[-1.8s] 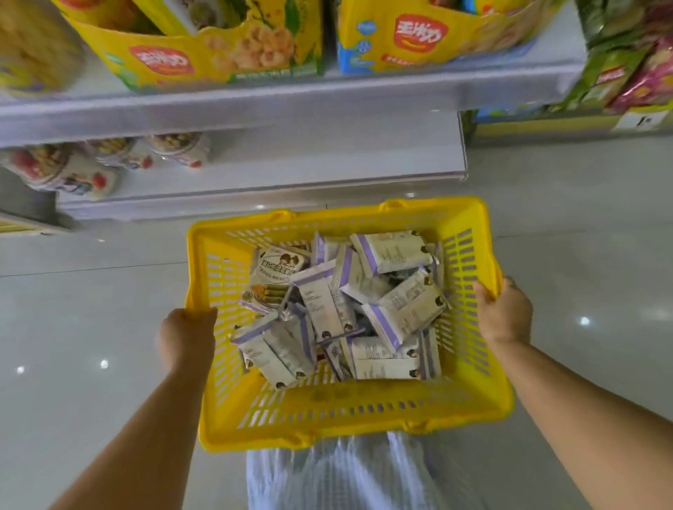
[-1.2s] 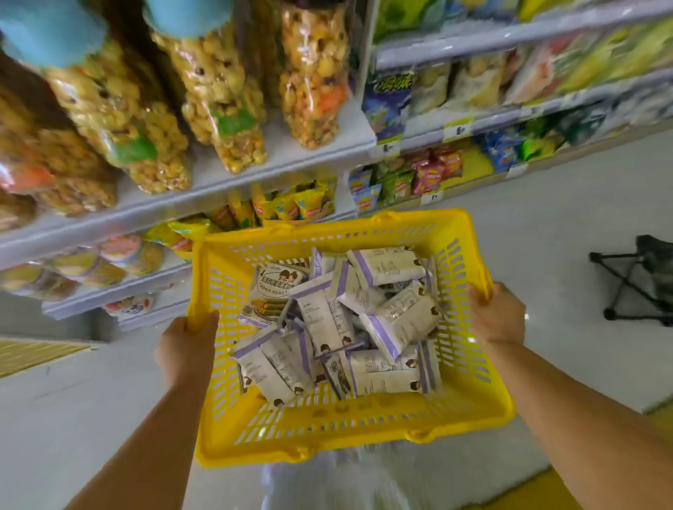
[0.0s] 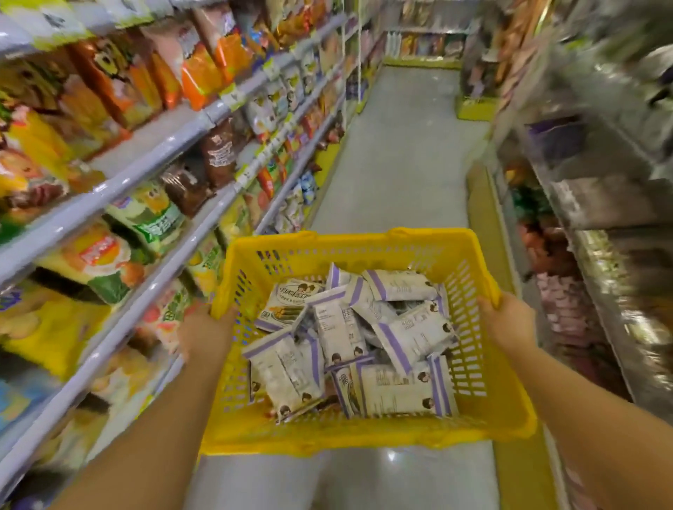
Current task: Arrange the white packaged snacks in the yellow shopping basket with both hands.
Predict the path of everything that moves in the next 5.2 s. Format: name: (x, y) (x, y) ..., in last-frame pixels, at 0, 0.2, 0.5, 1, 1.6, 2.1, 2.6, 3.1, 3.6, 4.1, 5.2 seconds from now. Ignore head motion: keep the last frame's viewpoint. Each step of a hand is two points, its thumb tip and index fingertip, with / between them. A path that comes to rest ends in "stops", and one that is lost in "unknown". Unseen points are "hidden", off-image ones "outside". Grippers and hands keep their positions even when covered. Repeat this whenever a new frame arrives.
yellow shopping basket: (364, 342) (390, 285) (420, 228) (427, 173) (447, 146) (463, 137) (442, 167) (437, 218) (437, 225) (440, 232) (438, 238)
white and purple snack packet: (397, 389) (397, 389) (397, 389) (397, 389) (397, 389) (397, 389) (397, 389) (397, 389) (397, 389) (397, 389) (445, 254)
white and purple snack packet: (282, 373) (282, 373) (282, 373) (282, 373) (282, 373) (282, 373) (282, 373) (282, 373) (282, 373) (282, 373) (413, 244)
left hand: (235, 303)/(220, 314) (282, 238)/(268, 250) (333, 190)/(328, 202) (360, 142)/(353, 153) (388, 121)/(377, 132) (407, 119)/(394, 128) (399, 148)/(393, 153) (403, 199)/(401, 203) (404, 205)/(401, 207) (404, 214)/(403, 211) (418, 237)/(424, 233)
right hand: (480, 301)/(490, 316) (503, 266)/(510, 281) (522, 210)/(531, 223) (508, 159)/(512, 170) (511, 134)/(517, 142) (519, 125)/(524, 132) (490, 166)/(496, 173) (476, 221)/(480, 226) (476, 227)/(482, 229) (478, 239)/(487, 227) (446, 247)/(458, 244)

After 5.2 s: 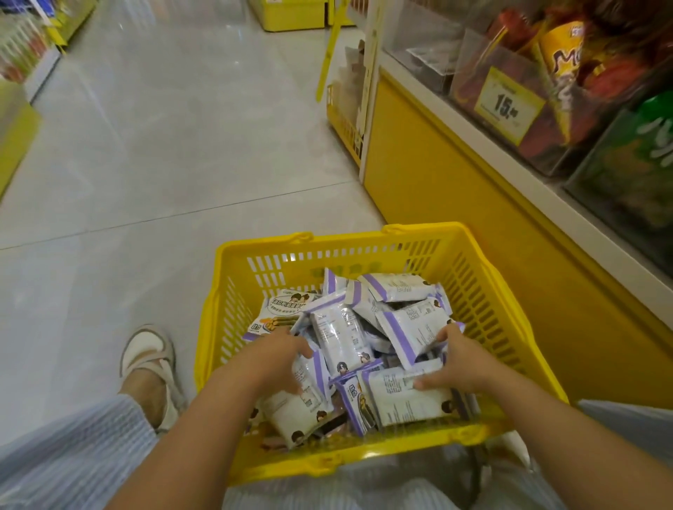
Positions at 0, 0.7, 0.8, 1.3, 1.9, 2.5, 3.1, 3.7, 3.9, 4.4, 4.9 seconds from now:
white and purple snack packet: (410, 393) (394, 282) (384, 269) (373, 262) (369, 266) stops
white and purple snack packet: (294, 405) (292, 290) (291, 287) (279, 277) (280, 278) (280, 278) hidden hidden hidden hidden hidden
white and purple snack packet: (419, 328) (419, 328) (419, 328) (419, 328) (421, 337) (458, 261) (442, 260) stops
white and purple snack packet: hidden (284, 388) (284, 388) (284, 388) (297, 400) (298, 417) (301, 275) (286, 274) (283, 273) (279, 274) hidden
white and purple snack packet: hidden (420, 386) (420, 386) (420, 386) (420, 386) (420, 386) (420, 386) (420, 386) (420, 386) (414, 383) (305, 259)
left hand: (303, 389)/(312, 348) (284, 278)/(276, 259) (281, 273)/(272, 258) (307, 292)/(313, 278) (304, 380)/(324, 345) (312, 409)/(323, 373) (295, 275)/(297, 243) (269, 269)/(262, 235) (266, 260)/(259, 228) (295, 302)/(298, 282) (258, 259)/(262, 248)
right hand: (410, 384)/(432, 342) (397, 279)/(400, 255) (388, 271)/(393, 247) (383, 262)/(403, 230) (405, 348)/(388, 305) (464, 241)/(475, 242) (403, 304)/(400, 297) (413, 362)/(410, 339) (426, 344)/(421, 347) (418, 369)/(421, 358) (329, 264)/(342, 264)

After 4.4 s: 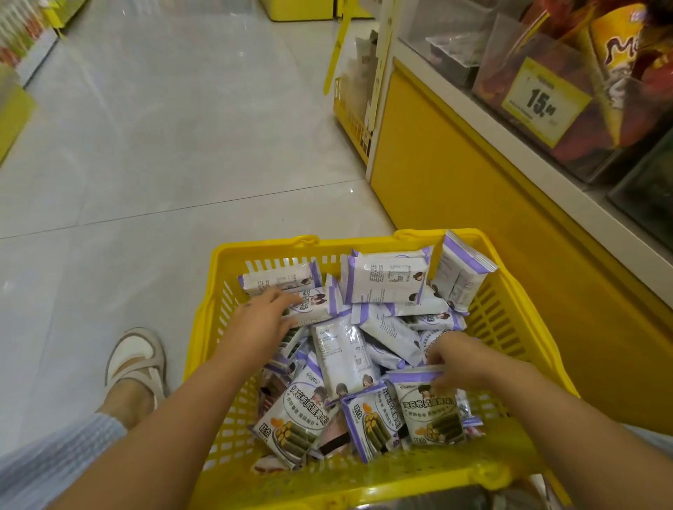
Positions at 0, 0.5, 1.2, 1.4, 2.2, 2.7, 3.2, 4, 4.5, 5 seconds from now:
white and purple snack packet: (426, 406) (311, 270) (274, 311) (274, 311) (274, 311) (274, 311) hidden hidden hidden hidden
white and purple snack packet: (374, 421) (374, 421) (374, 421) (376, 421) (389, 349) (376, 241) (281, 282) (293, 282) stops
white and purple snack packet: (297, 417) (297, 417) (298, 425) (303, 426) (282, 405) (292, 287) (272, 306) stops
white and purple snack packet: (344, 355) (344, 355) (344, 355) (344, 355) (344, 355) (344, 355) (344, 355) (386, 410) (400, 406) (450, 312)
white and purple snack packet: hidden hidden hidden hidden hidden (302, 411) (302, 411) (310, 415) (316, 418) (318, 405)
left hand: (296, 311)/(300, 289) (257, 265)/(262, 253) (319, 371)/(317, 375) (312, 396)/(302, 388) (289, 391)/(278, 387) (272, 299)/(281, 264) (281, 316)/(255, 253) (320, 400)/(325, 375) (323, 383)/(337, 360) (325, 393)/(330, 366)
right hand: (430, 389)/(433, 377) (337, 273)/(350, 273) (388, 396)/(380, 377) (391, 422)/(376, 380) (392, 346)/(400, 345) (387, 242)/(391, 224) (288, 293)/(278, 260) (380, 394)/(366, 376) (402, 396)/(384, 367) (444, 300)/(466, 293)

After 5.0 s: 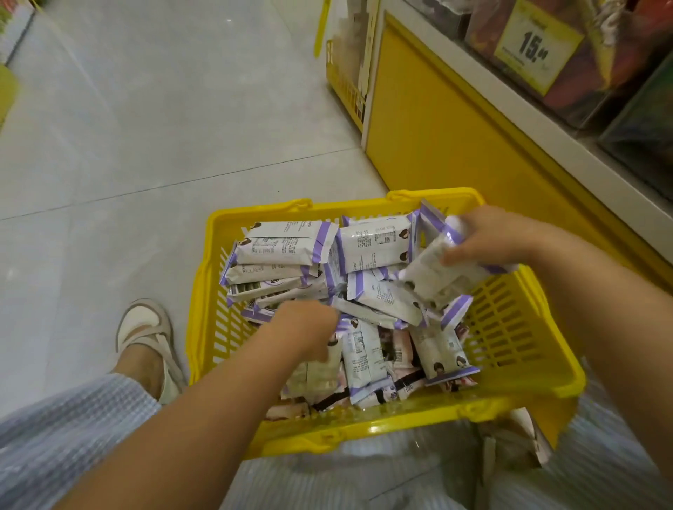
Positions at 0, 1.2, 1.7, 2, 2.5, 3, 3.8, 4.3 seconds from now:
white and purple snack packet: (442, 268) (470, 226) (461, 226) stops
white and purple snack packet: (318, 363) (399, 272) (399, 272) (399, 272) (399, 272) (399, 272) (382, 269) (379, 198)
white and purple snack packet: (442, 352) (442, 352) (447, 364) (431, 356) (410, 359) (438, 365) (413, 354) (413, 354)
white and purple snack packet: (363, 360) (363, 360) (364, 357) (363, 359) (355, 355) (343, 366) (267, 189) (268, 223)
left hand: (323, 348)/(328, 325) (387, 288)/(396, 268) (350, 373)/(363, 330) (367, 371)/(370, 342) (353, 360)/(367, 341) (343, 335)/(358, 334) (241, 191)/(250, 161) (247, 268)/(262, 233)
right hand: (435, 256)/(457, 249) (472, 249)/(469, 243) (412, 359)/(404, 351) (436, 378)/(420, 333) (418, 374)/(405, 336) (444, 340)/(449, 343) (418, 270)/(393, 251) (412, 207)/(390, 178)

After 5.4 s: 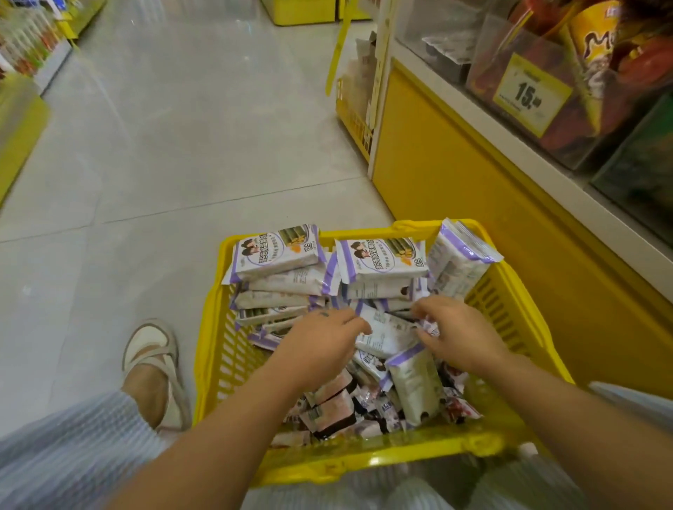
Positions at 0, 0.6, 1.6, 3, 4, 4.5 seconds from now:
white and purple snack packet: (383, 259) (383, 259) (399, 297) (386, 268) stops
white and purple snack packet: (416, 383) (454, 312) (461, 288) (448, 273) stops
white and purple snack packet: (384, 331) (401, 337) (398, 328) (398, 328) (394, 320) (418, 290)
white and purple snack packet: hidden hidden hidden (385, 405) (391, 386) (402, 355)
left hand: (354, 333)/(371, 320) (392, 319)/(409, 312) (359, 316)/(382, 285) (369, 367)/(375, 358) (381, 352)/(367, 331) (400, 315)/(402, 277)
right hand: (411, 327)/(406, 307) (449, 305)/(468, 296) (472, 278)/(467, 266) (410, 395)/(402, 389) (401, 376)/(391, 318) (410, 345)/(406, 299)

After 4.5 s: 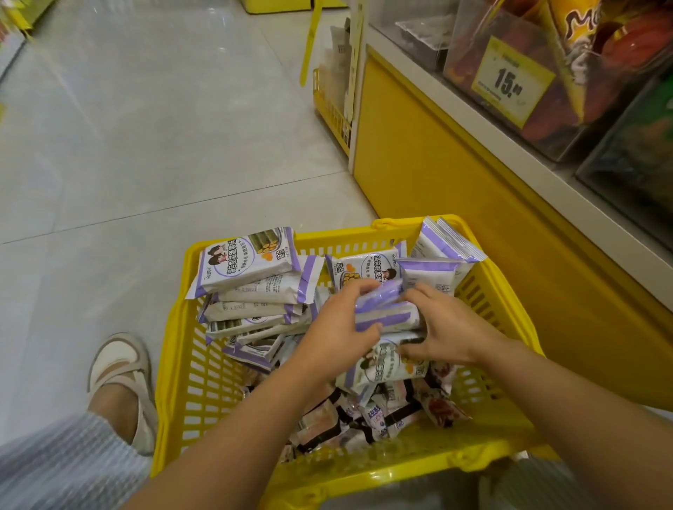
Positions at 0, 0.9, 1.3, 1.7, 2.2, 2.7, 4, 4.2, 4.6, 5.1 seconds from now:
white and purple snack packet: (387, 313) (391, 298) (384, 299) (384, 299) (384, 299) (384, 299) (384, 299) (384, 299) hidden hidden
white and purple snack packet: (385, 363) (379, 409) (375, 412) (390, 330) (390, 249) (381, 268) hidden hidden hidden hidden
white and purple snack packet: (376, 298) (378, 372) (378, 372) (378, 372) (378, 372) (378, 372) (377, 392) (377, 344) (344, 280) (335, 272)
left hand: (382, 321)/(382, 280) (364, 399)/(373, 369) (360, 408)/(379, 370) (379, 327)/(392, 308) (352, 273)/(371, 235) (354, 288)/(367, 259) (317, 367)/(328, 358) (316, 346)/(329, 339) (308, 341)/(318, 337) (283, 294)/(275, 255)
right hand: (393, 351)/(388, 302) (407, 310)/(401, 302) (412, 317)/(397, 300) (414, 286)/(406, 284) (409, 243)/(412, 230) (407, 287)/(403, 262) (374, 414)/(375, 382) (367, 357)/(371, 337) (333, 285)/(369, 266) (330, 280)/(342, 257)

